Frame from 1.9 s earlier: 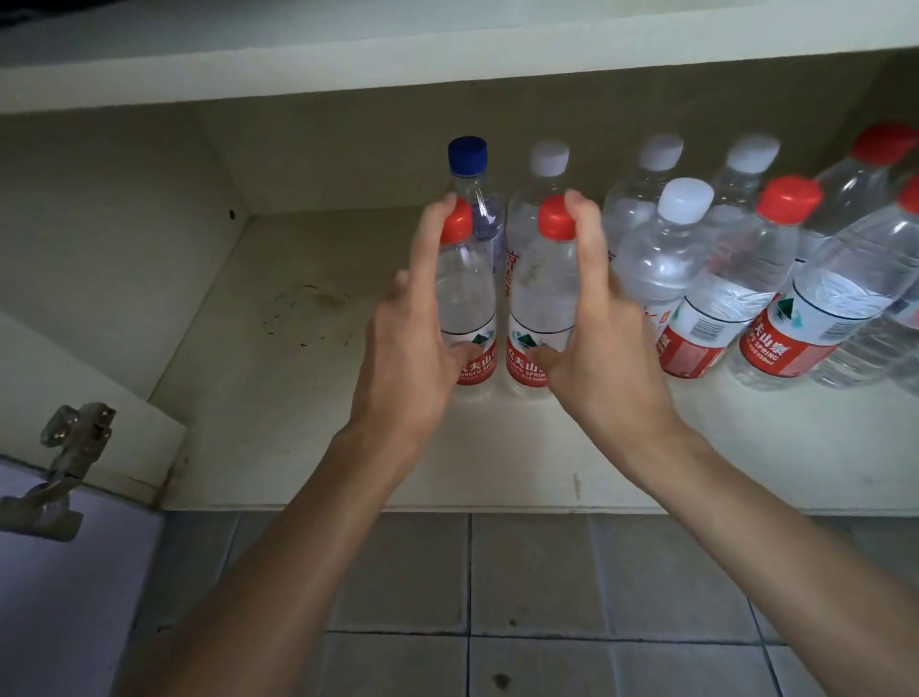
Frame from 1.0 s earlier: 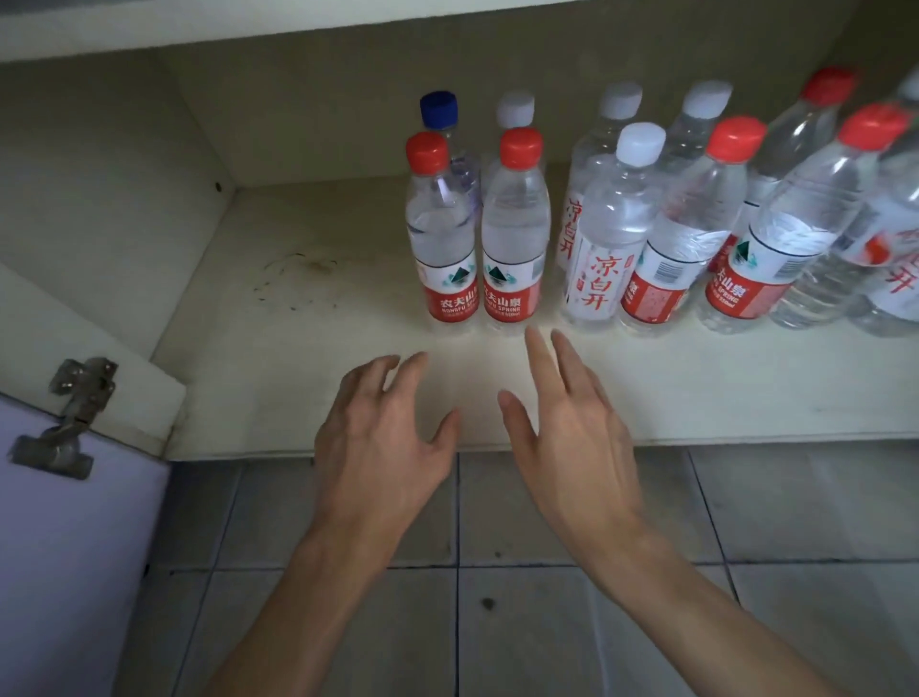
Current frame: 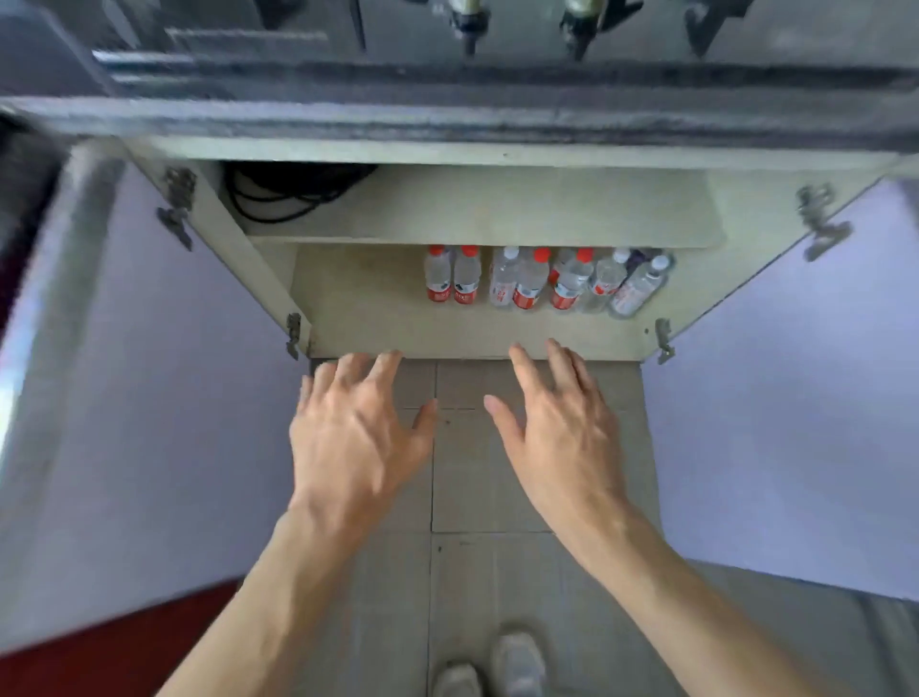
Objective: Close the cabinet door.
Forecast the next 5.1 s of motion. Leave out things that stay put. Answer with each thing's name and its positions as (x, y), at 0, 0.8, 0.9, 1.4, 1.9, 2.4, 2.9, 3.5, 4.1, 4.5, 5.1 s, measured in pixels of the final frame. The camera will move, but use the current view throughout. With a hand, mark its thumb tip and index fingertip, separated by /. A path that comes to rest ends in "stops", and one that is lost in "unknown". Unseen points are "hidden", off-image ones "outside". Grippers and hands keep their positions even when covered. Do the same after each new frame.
red cabinet door with lilac inner face: (151, 402) (151, 402) (151, 402) (275, 372) (284, 383) (325, 385) (363, 364) (365, 332) (354, 306) (345, 303) (345, 303)
left hand: (432, 399)/(391, 354) outside outside outside/(7, 407) outside/(63, 404) (93, 474)/(186, 375) (333, 352)/(348, 277) (406, 265)/(384, 199) (322, 178)/(242, 125) unknown
right hand: (494, 395)/(524, 348) outside/(156, 532) outside/(82, 541) outside outside (113, 598)/(193, 504) (387, 406)/(432, 328) (457, 295)/(475, 216) (563, 218)/(581, 145) unknown

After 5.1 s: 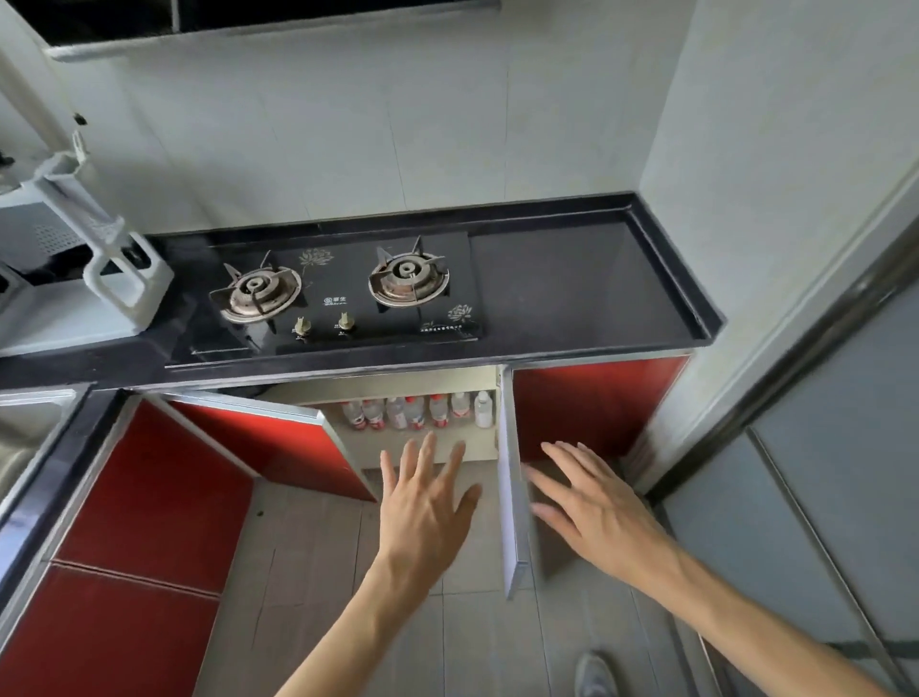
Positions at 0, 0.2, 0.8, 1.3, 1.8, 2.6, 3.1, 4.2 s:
red cabinet door with lilac inner face: (513, 474) (513, 474) (511, 456) (504, 449) (480, 447) (431, 415) (425, 400) (388, 399)
left hand: (478, 475)/(460, 433) (534, 489)/(502, 446) (581, 530)/(526, 507) (554, 538)/(501, 520) (473, 514)/(430, 505) (380, 445)/(359, 430) (369, 422)/(353, 403) (287, 431)/(284, 417)
right hand: (538, 499)/(533, 467) (580, 505)/(564, 473) (550, 496)/(513, 465) (531, 495)/(495, 464) (480, 501)/(451, 456) (407, 446)/(399, 407) (396, 427)/(391, 388) (354, 425)/(371, 415)

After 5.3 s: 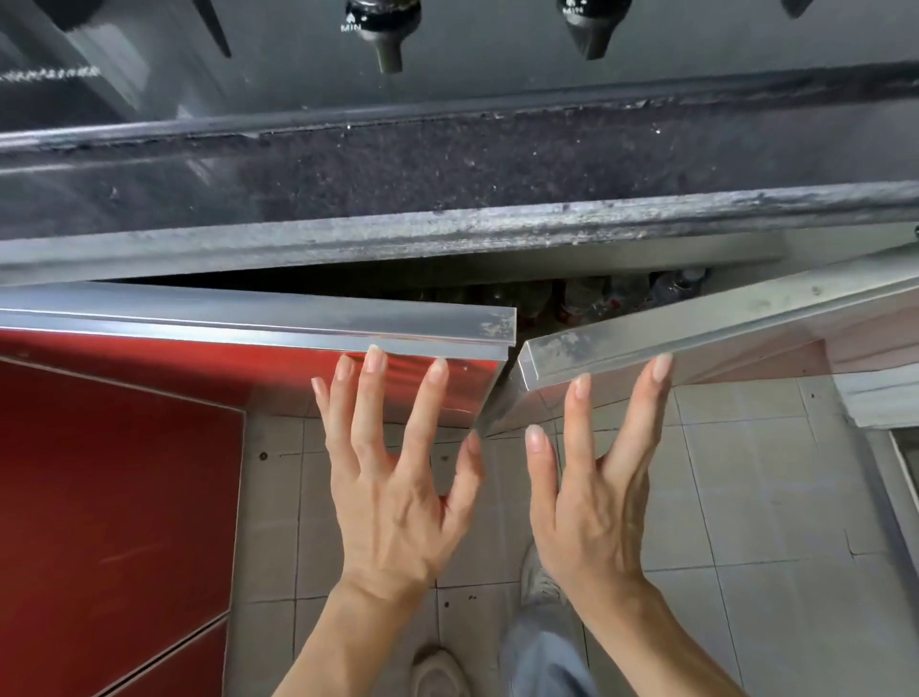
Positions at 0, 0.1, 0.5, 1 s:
red cabinet door with lilac inner face: (287, 352) (287, 351) (288, 338) (211, 345)
red cabinet door with lilac inner face: (704, 345) (704, 331) (683, 310) (746, 319)
left hand: (463, 424)/(426, 361) (462, 416)/(428, 353) (468, 362)/(426, 290) (479, 400)/(429, 304)
right hand: (537, 423)/(589, 362) (531, 403)/(581, 338) (525, 340)/(564, 268) (516, 394)/(542, 312)

